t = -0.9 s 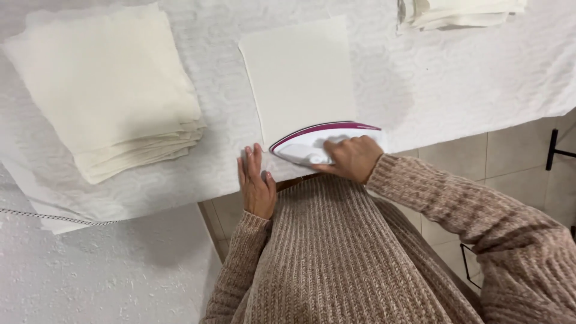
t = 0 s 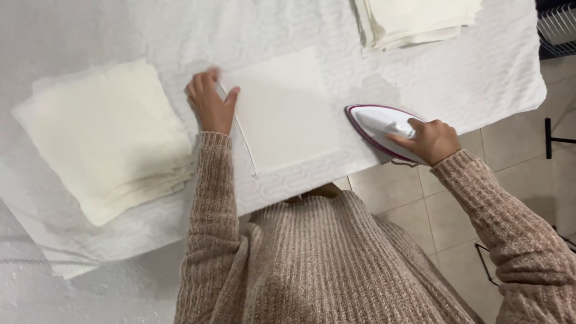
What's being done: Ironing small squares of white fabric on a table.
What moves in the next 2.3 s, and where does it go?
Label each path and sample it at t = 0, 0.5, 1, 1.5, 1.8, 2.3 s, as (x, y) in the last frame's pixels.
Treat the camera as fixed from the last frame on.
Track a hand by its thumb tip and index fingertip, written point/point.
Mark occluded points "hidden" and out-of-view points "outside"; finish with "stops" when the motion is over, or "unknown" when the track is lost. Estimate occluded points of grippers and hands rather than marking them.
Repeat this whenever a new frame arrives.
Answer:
white and magenta iron: (393, 132) (425, 124) stops
white fabric square: (279, 112) (279, 112) (292, 114) (284, 133) (244, 128) (270, 108)
left hand: (241, 88)/(218, 69) (239, 91)/(231, 80) (261, 112)/(229, 82) (258, 152)/(247, 139) (187, 105)/(169, 92) (276, 65)/(273, 43)
right hand: (391, 136)/(408, 124) (267, 84)/(250, 51) (250, 91)/(249, 80) (283, 108)/(280, 96) (304, 122)/(304, 114) (313, 146)/(321, 136)

